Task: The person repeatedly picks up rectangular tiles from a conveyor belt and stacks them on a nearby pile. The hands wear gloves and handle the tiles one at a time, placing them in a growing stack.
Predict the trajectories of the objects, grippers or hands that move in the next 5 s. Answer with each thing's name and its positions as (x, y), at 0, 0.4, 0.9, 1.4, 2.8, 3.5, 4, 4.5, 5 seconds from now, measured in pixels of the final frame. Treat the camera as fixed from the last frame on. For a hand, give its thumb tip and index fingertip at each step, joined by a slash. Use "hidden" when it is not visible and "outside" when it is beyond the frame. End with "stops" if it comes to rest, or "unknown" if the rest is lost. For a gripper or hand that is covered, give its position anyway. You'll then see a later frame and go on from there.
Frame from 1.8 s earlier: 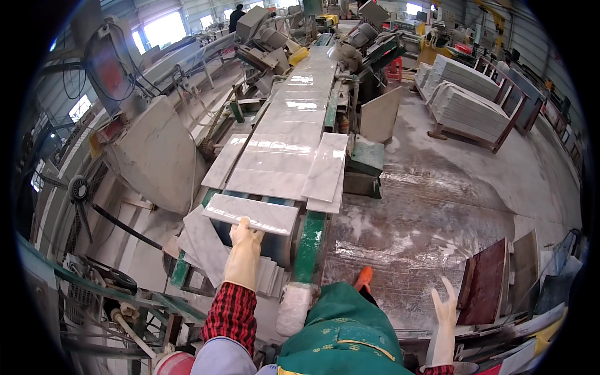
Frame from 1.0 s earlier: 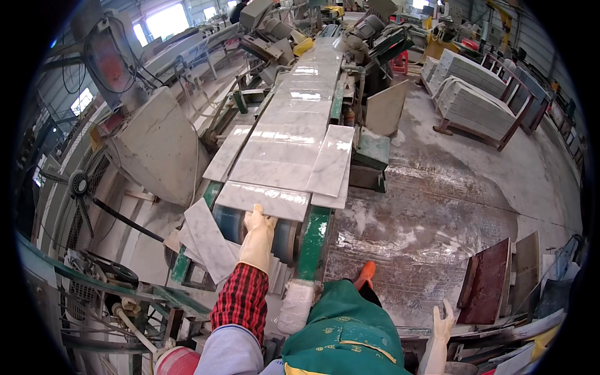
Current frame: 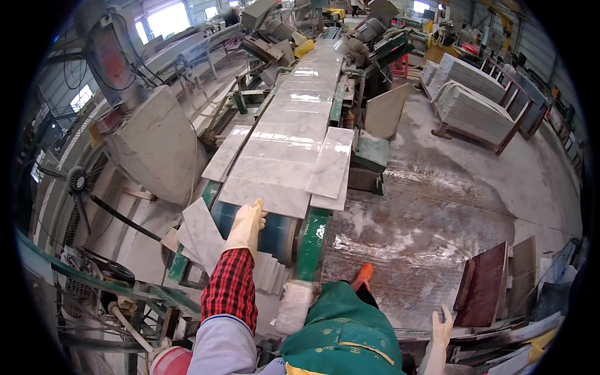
white marble tile: (264, 198) (265, 196) (266, 192) (267, 189) (268, 186) (267, 184) (267, 183) (267, 181) (270, 176)
left hand: (259, 199)/(263, 214) (256, 202)/(250, 200) (276, 205)/(264, 193) (277, 203)/(267, 191) (279, 197)/(270, 186) (281, 194)/(271, 183) (282, 192)/(271, 181) (283, 190)/(273, 179) (304, 197)/(297, 185)
right hand: (435, 313)/(443, 305) (489, 344)/(501, 338) (488, 359)/(501, 364) (483, 361)/(496, 367) unknown

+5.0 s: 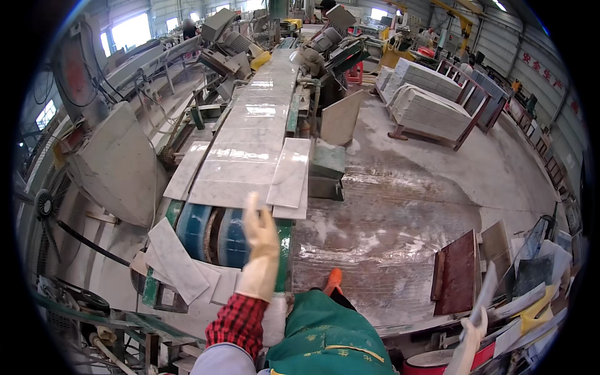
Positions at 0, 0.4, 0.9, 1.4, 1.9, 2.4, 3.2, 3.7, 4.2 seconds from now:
white marble tile: (485, 294) (324, 221) (210, 224) (221, 217) (223, 213) (226, 211) stops
left hand: (266, 209)/(258, 197) (323, 234)/(330, 227) (206, 226)/(208, 223) (217, 218)/(218, 216) (216, 212)/(219, 213) (220, 213)/(228, 224) (217, 219)/(204, 213) (231, 217)/(217, 206) (232, 216)/(218, 205)
right hand: (464, 322)/(481, 305) (356, 273)/(351, 239) (355, 259)/(359, 236) (416, 300)/(422, 289) (410, 302)/(415, 291) (408, 303)/(413, 292) (486, 339)/(496, 334) (478, 354)/(486, 348) (476, 359)/(484, 352)

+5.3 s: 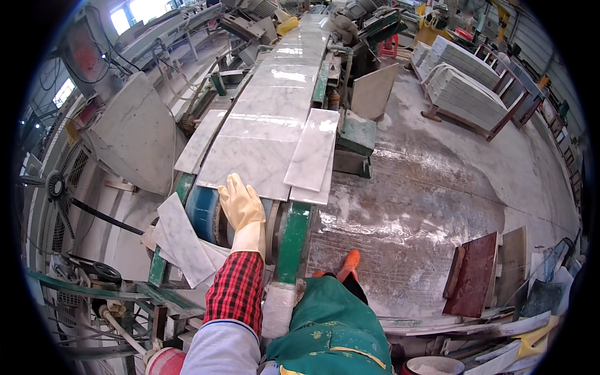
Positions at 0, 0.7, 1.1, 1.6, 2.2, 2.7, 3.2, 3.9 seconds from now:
white marble tile: (242, 178) (246, 173) (248, 170) (248, 160) stops
white marble tile: hidden hidden hidden (456, 220) (242, 201) (238, 196) (240, 191) (240, 190)
left hand: (248, 187)/(235, 176) (244, 184)/(233, 173) (235, 186)/(227, 178) (336, 213)/(343, 207) (227, 204)/(226, 199) (228, 199)/(225, 196) (230, 193)/(227, 191) (233, 196)/(231, 211)
right hand: outside/(476, 372) (480, 366)/(480, 364) (512, 355)/(509, 353) (444, 276)/(460, 243) (324, 244)/(330, 212) (438, 284)/(446, 272) (436, 294)/(444, 284) (432, 301)/(439, 291)

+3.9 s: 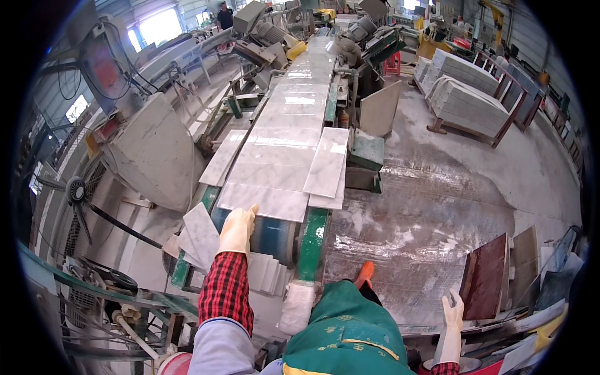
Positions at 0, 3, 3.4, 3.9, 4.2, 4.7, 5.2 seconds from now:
white marble tile: (262, 202) (266, 190) (267, 188) (268, 187) (268, 186) stops
left hand: (255, 207)/(254, 221) (273, 198)/(264, 190) (273, 197)/(264, 189) (273, 194)/(266, 188) (274, 193)/(266, 187) (275, 191)/(267, 185) (269, 190)/(265, 183)

